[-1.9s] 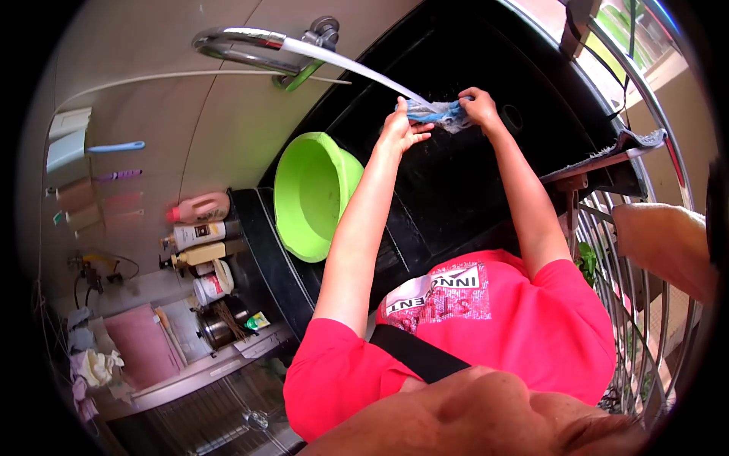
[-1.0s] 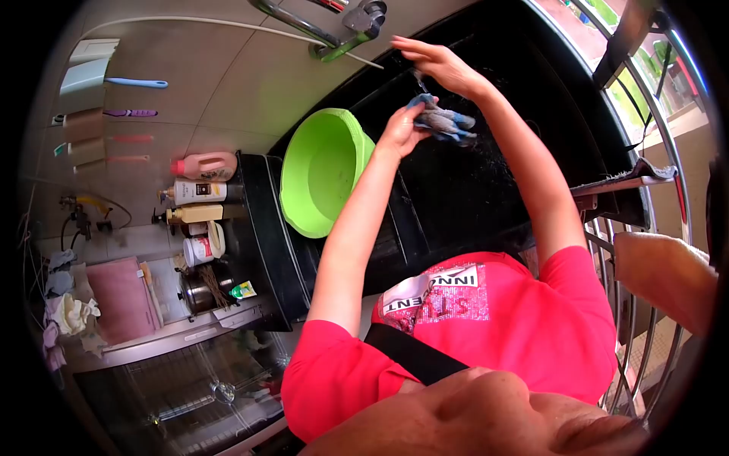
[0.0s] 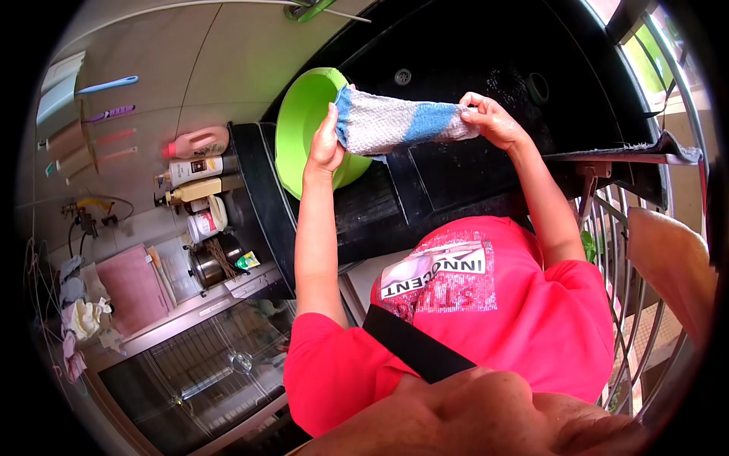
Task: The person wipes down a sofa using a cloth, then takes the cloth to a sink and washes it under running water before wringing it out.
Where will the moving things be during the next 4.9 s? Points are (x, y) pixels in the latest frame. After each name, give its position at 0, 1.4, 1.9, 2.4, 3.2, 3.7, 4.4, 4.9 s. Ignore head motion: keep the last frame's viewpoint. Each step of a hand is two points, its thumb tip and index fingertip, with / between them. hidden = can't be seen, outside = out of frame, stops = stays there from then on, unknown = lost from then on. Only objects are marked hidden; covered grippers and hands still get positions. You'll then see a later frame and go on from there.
blue and grey striped cloth: (403, 122) (410, 129) (408, 131) (383, 126) (414, 142) (405, 141) stops
left hand: (331, 101)/(353, 89) (327, 111)/(357, 109) (336, 114)/(376, 101) (332, 120)/(366, 106) (386, 132)/(400, 125) (340, 130)/(364, 118) (334, 137)/(355, 124) (337, 137)/(360, 124)
right hand: (463, 114)/(462, 109) (468, 90)/(465, 91) (464, 100)/(459, 96) (422, 128)/(418, 124) (409, 102)/(410, 118) (454, 112)/(431, 123) (459, 114)/(437, 124) (451, 128)/(436, 129)

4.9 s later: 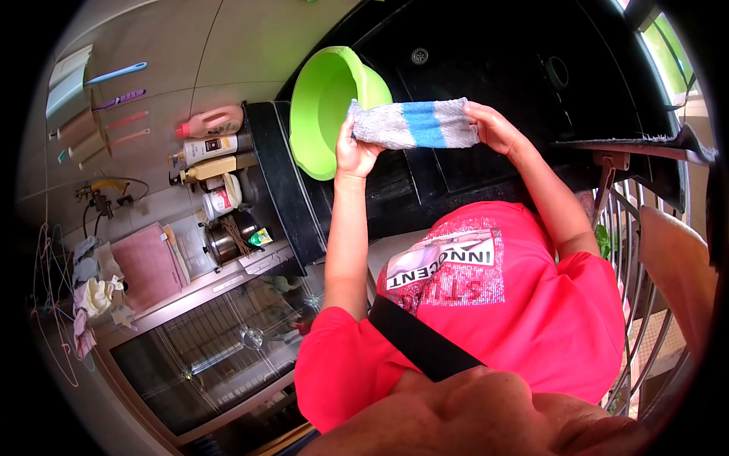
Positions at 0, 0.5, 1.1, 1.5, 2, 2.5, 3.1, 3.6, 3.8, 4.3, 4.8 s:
blue and grey striped cloth: (413, 124) (416, 125) (468, 83) (424, 143) (424, 135) (445, 126) (446, 112) (457, 119) (463, 120) (449, 106) (417, 128)
left hand: (347, 115)/(371, 102) (382, 112)/(407, 103) (437, 126)/(468, 141) (402, 115)/(439, 117) (391, 127)/(433, 117) (463, 135)/(458, 138) (451, 106)/(458, 124) (479, 127)/(471, 127) (470, 119)/(459, 112) (452, 99)/(460, 129) (439, 145)/(452, 134)
right hand: (465, 108)/(450, 109) (442, 152)/(434, 108) (449, 115)/(444, 104) (437, 171)/(420, 170) (430, 108)/(413, 100) (419, 98)/(410, 95) (446, 72)/(426, 61) (427, 66)/(415, 79) (448, 69)/(444, 78) (444, 42)/(404, 50) (388, 59)/(355, 87)

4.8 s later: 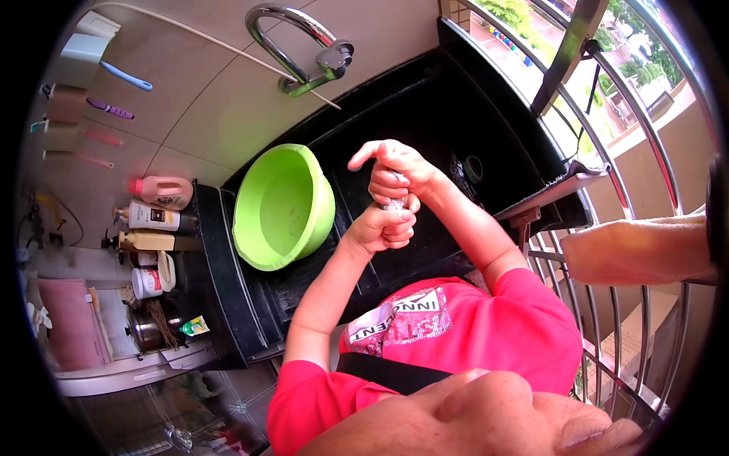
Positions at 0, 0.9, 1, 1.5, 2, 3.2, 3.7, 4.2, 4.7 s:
blue and grey striped cloth: (394, 201) (379, 194) (381, 187) (395, 170) (395, 197) hidden hidden (389, 204) (403, 228)
left hand: (407, 215)/(413, 208) (389, 192)/(380, 193) (396, 187)/(391, 193) (380, 169)/(397, 183) (406, 202)/(410, 201) (378, 201)/(374, 203) (384, 211)/(378, 212) (399, 203)/(393, 209) (386, 217)/(410, 223)
right hand: (384, 148)/(356, 166) (368, 165)/(367, 170) (362, 164)/(357, 173) (423, 144)/(368, 132) (352, 158)/(328, 183) (367, 163)/(360, 176) (380, 173)/(372, 182) (367, 173)/(362, 187) (422, 169)/(372, 166)

